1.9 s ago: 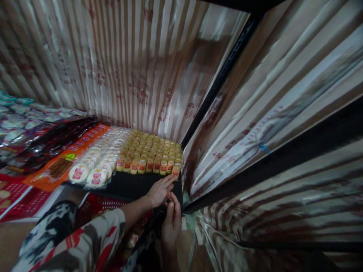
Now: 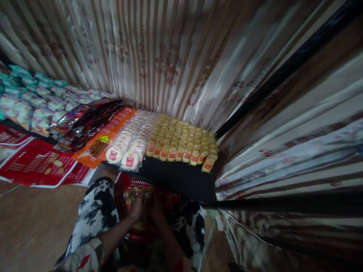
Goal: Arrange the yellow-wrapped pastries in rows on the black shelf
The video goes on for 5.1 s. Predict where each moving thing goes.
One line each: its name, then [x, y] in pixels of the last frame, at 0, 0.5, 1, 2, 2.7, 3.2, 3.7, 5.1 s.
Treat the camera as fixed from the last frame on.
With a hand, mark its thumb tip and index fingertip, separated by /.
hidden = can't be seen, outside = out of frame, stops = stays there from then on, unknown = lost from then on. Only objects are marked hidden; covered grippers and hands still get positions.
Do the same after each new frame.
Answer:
yellow-wrapped pastry: hidden [152, 193] [153, 158] [149, 151] [148, 155] stops
left hand: [144, 199]/[147, 192] [149, 196]/[150, 186] [151, 179]/[153, 168] [148, 166]/[150, 158] [147, 210]/[149, 207] unknown
right hand: [152, 202]/[150, 193] [154, 203]/[152, 196] [155, 164]/[157, 158] [154, 161]/[153, 153] [153, 202]/[149, 202] unknown

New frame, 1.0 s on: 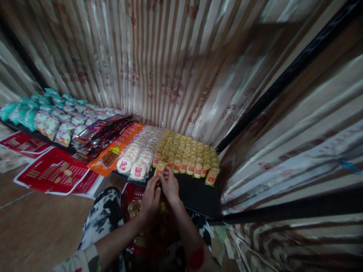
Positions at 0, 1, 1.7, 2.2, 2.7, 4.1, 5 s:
yellow-wrapped pastry: hidden hidden hidden hidden hidden [166, 176] [163, 166]
left hand: [158, 188]/[160, 178] [155, 177]/[156, 169] [151, 223]/[154, 220] unknown
right hand: [161, 174]/[163, 169] [160, 172]/[159, 165] [159, 215]/[154, 214] unknown

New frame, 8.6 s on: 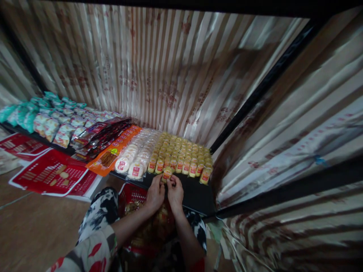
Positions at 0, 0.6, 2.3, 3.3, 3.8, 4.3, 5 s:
left hand: [161, 185]/[164, 175] [160, 184]/[164, 174] [146, 223]/[149, 224] [156, 226]/[158, 228] [158, 219]/[159, 223] [151, 220]/[154, 219] [148, 202]/[147, 203]
right hand: [169, 180]/[170, 177] [169, 174]/[170, 174] [156, 216]/[155, 220] [156, 221]/[154, 219] [155, 225]/[156, 223] [156, 222]/[151, 220] [152, 220]/[150, 210]

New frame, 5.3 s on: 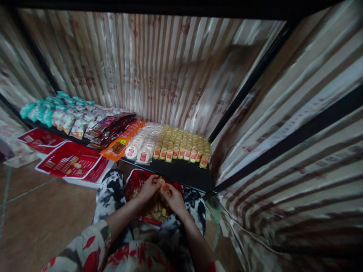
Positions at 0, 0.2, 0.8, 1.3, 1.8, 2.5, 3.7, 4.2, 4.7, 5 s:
yellow-wrapped pastry: [163, 186] [165, 184] [177, 164] [176, 157] stops
left hand: [162, 182]/[159, 178] [164, 180]/[161, 175] [174, 169]/[175, 164] [171, 165]/[173, 159] [169, 165]/[172, 159] [165, 170]/[171, 167] unknown
right hand: [161, 191]/[161, 185] [164, 189]/[164, 183] [178, 167]/[179, 165] [178, 160]/[178, 158] [176, 159]/[178, 158] [176, 160]/[178, 158] [162, 187]/[164, 187] unknown

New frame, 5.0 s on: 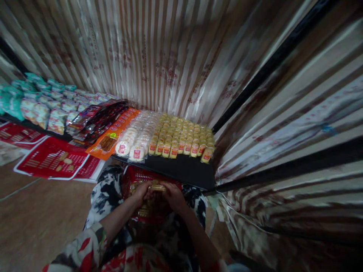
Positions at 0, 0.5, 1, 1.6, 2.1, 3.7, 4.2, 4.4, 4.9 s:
yellow-wrapped pastry: [158, 187] [169, 181] [177, 174] [186, 155] [183, 151] stops
left hand: [153, 182]/[154, 186] [164, 175]/[161, 185] [175, 172]/[174, 171] [179, 162]/[182, 157] [176, 162]/[180, 157] unknown
right hand: [165, 193]/[160, 185] [176, 183]/[174, 177] [178, 181]/[180, 170] [183, 157]/[188, 153] [183, 155]/[187, 150] [160, 187]/[160, 188] [162, 191]/[160, 188] unknown

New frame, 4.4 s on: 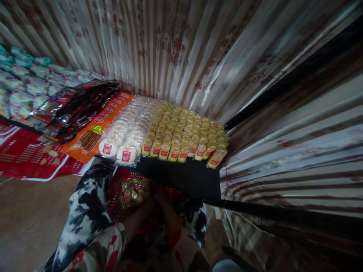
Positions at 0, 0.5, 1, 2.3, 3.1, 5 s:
yellow-wrapped pastry: hidden [148, 182] [148, 190] [192, 156] stops

